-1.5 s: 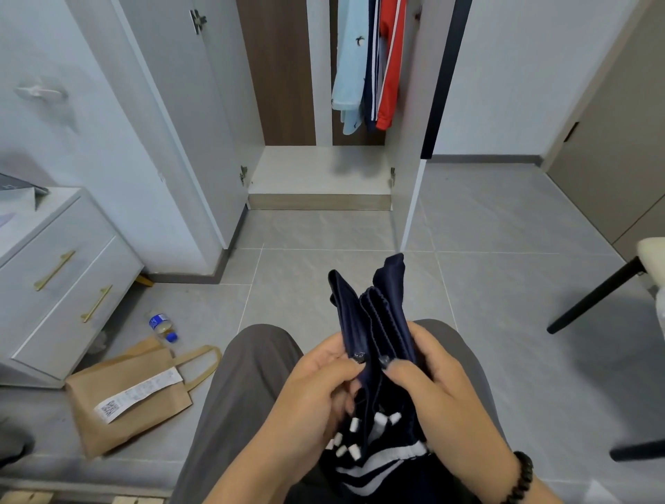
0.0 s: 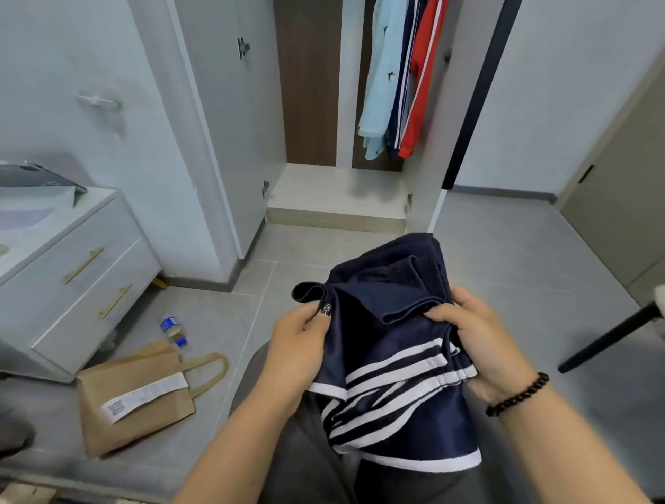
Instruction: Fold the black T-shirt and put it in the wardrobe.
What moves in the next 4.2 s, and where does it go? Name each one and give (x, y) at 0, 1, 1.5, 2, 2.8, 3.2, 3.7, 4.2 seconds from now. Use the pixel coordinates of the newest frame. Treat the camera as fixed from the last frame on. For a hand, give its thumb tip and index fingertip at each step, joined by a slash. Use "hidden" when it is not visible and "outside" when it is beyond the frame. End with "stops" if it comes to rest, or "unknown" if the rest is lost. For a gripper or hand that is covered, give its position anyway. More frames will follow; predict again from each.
navy shorts with white stripes: (390, 353) (410, 389) (419, 406) (399, 295) outside outside outside outside
left hand: (325, 311)/(343, 321) (470, 387)/(481, 350) (365, 369)/(365, 386) (356, 275)/(360, 290) outside outside outside outside
right hand: (422, 315)/(410, 289) (481, 357)/(460, 373) (473, 375)/(462, 360) (450, 289)/(440, 277) outside outside outside outside

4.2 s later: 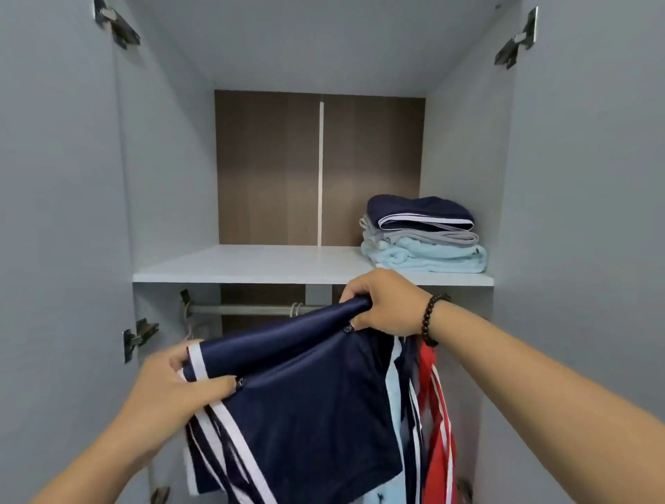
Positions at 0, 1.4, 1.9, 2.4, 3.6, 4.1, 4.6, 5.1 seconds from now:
navy shorts with white stripes: (296, 405) (430, 190) (422, 193) (415, 195) (406, 207) (408, 203) (424, 205) (424, 205)
left hand: (236, 397)/(238, 347) (425, 202)/(413, 178) unknown
right hand: (353, 323)/(344, 315) (427, 179)/(420, 185) unknown

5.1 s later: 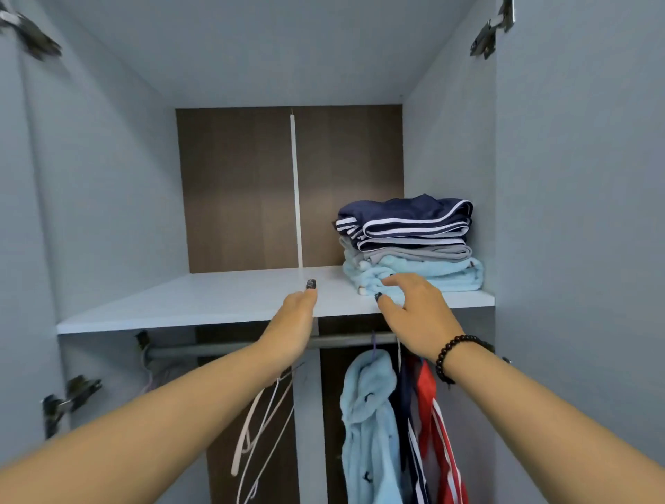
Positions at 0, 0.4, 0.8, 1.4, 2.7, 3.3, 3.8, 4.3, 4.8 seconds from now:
left hand: (308, 284)/(309, 292) (194, 406)/(187, 362) outside unknown
right hand: (380, 294)/(380, 277) (290, 381)/(304, 350) outside/(91, 503) unknown

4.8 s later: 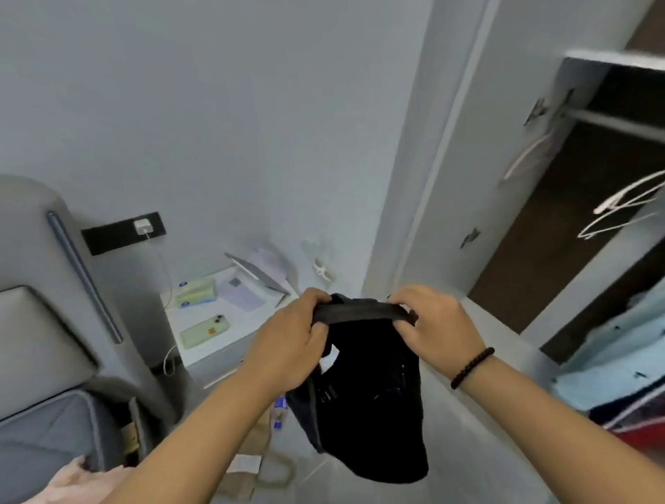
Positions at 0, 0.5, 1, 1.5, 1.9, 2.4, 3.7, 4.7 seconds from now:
black shorts with yellow print: (364, 390) outside outside (642, 278) outside outside outside outside
left hand: (317, 318)/(334, 295) (442, 247)/(461, 242) (474, 272)/(498, 262) (540, 228)/(567, 227) (595, 193)/(598, 194) (637, 165)/(615, 154) outside outside
right hand: (398, 322)/(389, 310) outside outside outside outside outside outside outside

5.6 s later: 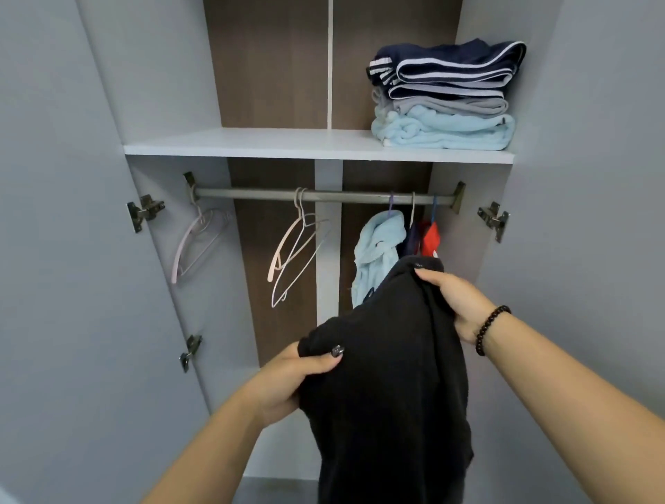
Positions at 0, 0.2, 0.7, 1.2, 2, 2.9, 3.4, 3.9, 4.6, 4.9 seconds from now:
black shorts with yellow print: (390, 390) (360, 382) (362, 443) (363, 292) (379, 283) (358, 241) (335, 266) (326, 316) (289, 293) (251, 276)
left hand: (348, 360)/(355, 343) (329, 311)/(345, 308) (320, 361)/(325, 375) (278, 247)/(303, 262) (265, 233)/(305, 242) (271, 169)/(265, 160) (262, 206)/(250, 190) (276, 255)/(267, 229) (232, 248)/(233, 233) (188, 211)/(190, 193)
right hand: (409, 268)/(404, 280) (421, 344)/(395, 340) (395, 381)/(400, 338) (401, 211)/(387, 176) (400, 160)/(391, 140) (460, 160)/(455, 122) (434, 173)/(407, 150) (387, 245)/(386, 228) (356, 233)/(357, 225) (326, 210)/(341, 210)

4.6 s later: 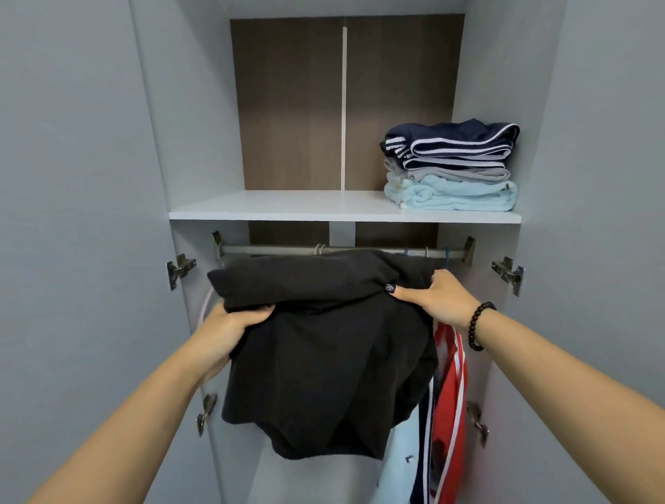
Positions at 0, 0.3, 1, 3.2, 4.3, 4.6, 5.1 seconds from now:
black shorts with yellow print: (327, 348) (288, 330) (278, 182) (446, 126) (432, 152) (431, 147) (439, 133)
left hand: (275, 306)/(274, 291) (236, 272)/(238, 255) (240, 132)/(236, 119) (393, 127)/(393, 128) (426, 130)/(425, 135) (422, 131)/(406, 127) (394, 165)/(382, 147)
right hand: (388, 290)/(387, 282) (358, 268)/(374, 269) (336, 136)/(329, 131) (475, 97)/(479, 101) (413, 125)/(432, 142) (426, 123)/(436, 137) (420, 162)/(433, 141)

